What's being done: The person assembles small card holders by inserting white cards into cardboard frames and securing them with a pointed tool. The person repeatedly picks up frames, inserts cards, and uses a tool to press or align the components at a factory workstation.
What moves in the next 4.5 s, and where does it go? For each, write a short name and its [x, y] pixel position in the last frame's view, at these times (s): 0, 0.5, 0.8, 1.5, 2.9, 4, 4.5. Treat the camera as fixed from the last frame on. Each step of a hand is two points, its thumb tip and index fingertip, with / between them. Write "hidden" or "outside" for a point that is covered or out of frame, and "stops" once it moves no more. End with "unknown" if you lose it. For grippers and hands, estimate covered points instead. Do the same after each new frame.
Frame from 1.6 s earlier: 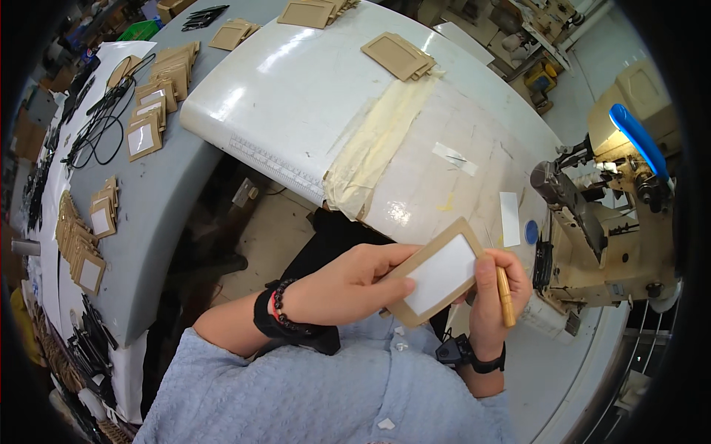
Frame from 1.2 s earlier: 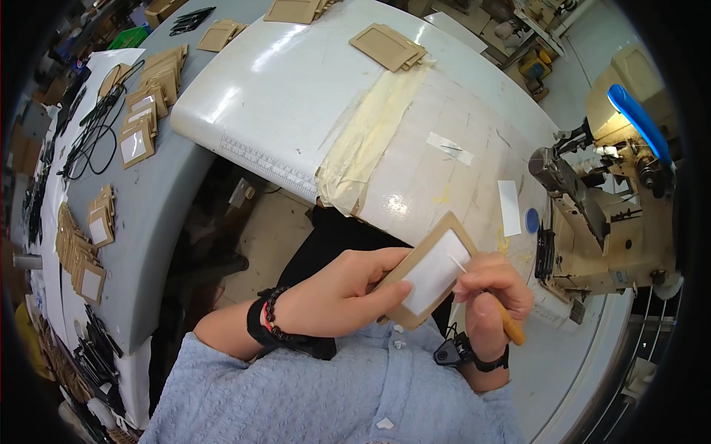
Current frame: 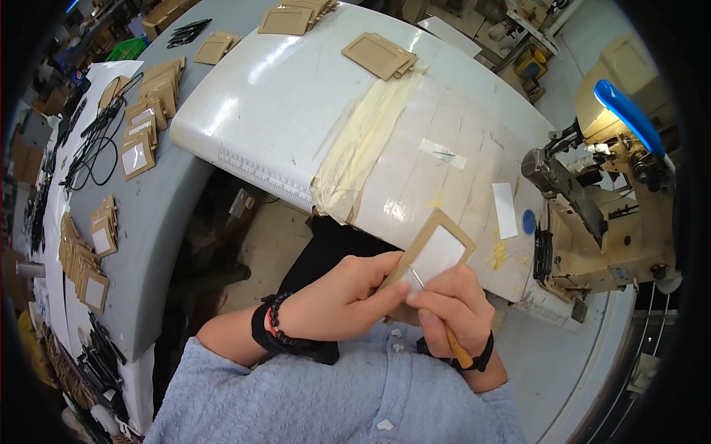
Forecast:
tan card holder with white card: [429, 264] [427, 257] [431, 267] [432, 266] [428, 267] [423, 261] [417, 253]
awl with wooden handle: [446, 329] [451, 316] [461, 330] [457, 327] [465, 316] [453, 311] [439, 310]
left hand: [408, 287]/[417, 276] [404, 291]/[410, 277] [407, 291]/[422, 270] [407, 294]/[418, 270] [412, 284]/[420, 274] [404, 286]/[409, 271] [400, 274]/[411, 265]
right hand: [422, 307]/[416, 299] [418, 304]/[419, 300] [433, 315]/[431, 309] [430, 311]/[428, 307] [441, 301]/[434, 301] [430, 295]/[430, 295] [413, 289]/[415, 287]

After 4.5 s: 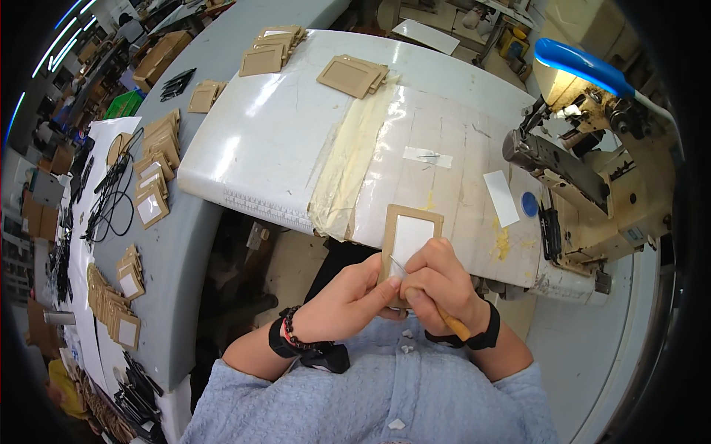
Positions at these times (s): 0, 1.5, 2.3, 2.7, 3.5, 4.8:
tan card holder with white card: [410, 256] [410, 214] [401, 214] [396, 204] [376, 185] [421, 253]
awl with wooden handle: [438, 307] [455, 206] [462, 208] [487, 205] [438, 271] [446, 210]
left hand: [396, 279]/[409, 269] [394, 221]/[402, 223] [370, 216]/[404, 233] [368, 214]/[402, 226] [358, 207]/[401, 212] [405, 240]/[414, 266]
right hand: [410, 291]/[410, 288] [430, 197]/[431, 201] [437, 206]/[428, 203] [470, 184]/[455, 180] [415, 255]/[413, 252] [424, 217]/[423, 237]

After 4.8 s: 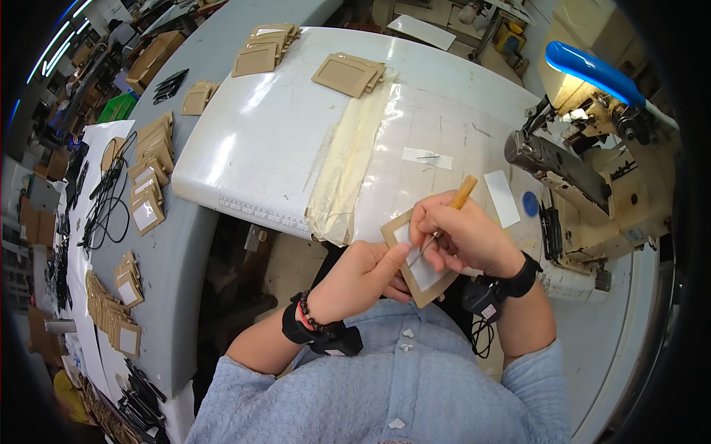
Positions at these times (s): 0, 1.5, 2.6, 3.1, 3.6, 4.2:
tan card holder with white card: [421, 258] [402, 233] [417, 255] [415, 254] [422, 252] [424, 246]
awl with wooden handle: [447, 214] [471, 263] [445, 215] [449, 216] [473, 236] [466, 234]
left hand: [405, 246]/[414, 271] [383, 238]/[409, 264] [405, 251]/[410, 277] [402, 243]/[405, 271] [395, 235]/[406, 266] [395, 264]/[409, 258]
right hand: [424, 222]/[424, 242] [441, 269]/[436, 264] [427, 222]/[429, 253] [427, 222]/[424, 251] [451, 218]/[442, 228] [445, 220]/[439, 228]

